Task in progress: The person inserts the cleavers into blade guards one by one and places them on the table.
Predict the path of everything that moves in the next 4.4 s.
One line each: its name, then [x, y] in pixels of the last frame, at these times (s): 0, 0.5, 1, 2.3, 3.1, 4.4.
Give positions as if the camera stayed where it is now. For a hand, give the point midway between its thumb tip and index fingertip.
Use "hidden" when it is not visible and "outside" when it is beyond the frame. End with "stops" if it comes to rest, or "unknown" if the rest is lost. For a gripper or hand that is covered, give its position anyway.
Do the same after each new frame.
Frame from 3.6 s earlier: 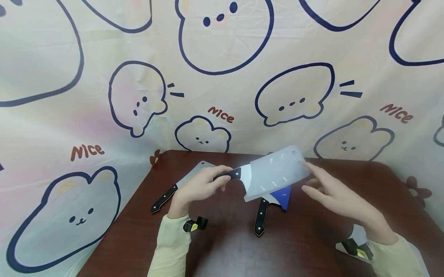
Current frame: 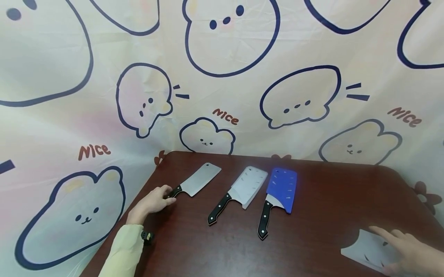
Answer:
black-handled steel cleaver: [192, 184] [192, 184] [191, 184] [206, 162] [226, 147] [241, 165]
translucent white blade guard: [380, 253] [380, 252] hidden [350, 211] [334, 183] [320, 198]
left hand: [169, 195] [167, 198] [165, 201] [177, 164] [186, 155] [198, 166]

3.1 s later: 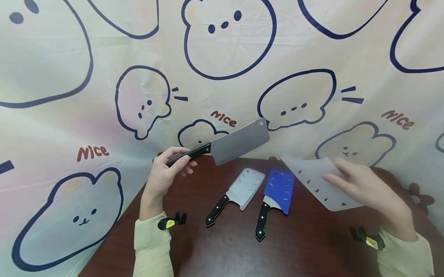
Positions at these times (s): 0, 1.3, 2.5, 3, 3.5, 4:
black-handled steel cleaver: [224, 148] [239, 165] [244, 177] [245, 176] stops
translucent white blade guard: [328, 183] [316, 197] [321, 206] stops
left hand: [184, 156] [196, 167] [193, 168] [191, 168] stops
right hand: [319, 176] [306, 181] [309, 190] [313, 193] stops

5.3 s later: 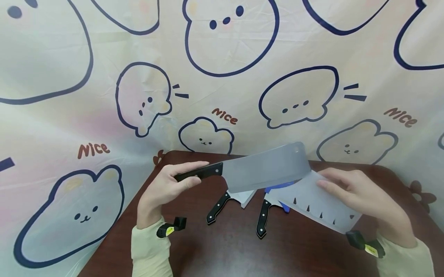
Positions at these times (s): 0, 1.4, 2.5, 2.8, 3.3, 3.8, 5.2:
black-handled steel cleaver: [245, 172] [246, 210] [261, 219] [259, 217] [277, 214] [275, 212] [210, 171]
translucent white blade guard: [322, 202] [335, 216] [322, 228] [316, 223] [300, 218] [295, 216] [218, 168]
left hand: [198, 172] [196, 205] [219, 202] [221, 202] [245, 204] [241, 203] [183, 175]
right hand: [311, 181] [327, 203] [308, 212] [300, 212] [288, 206] [291, 198] [294, 195]

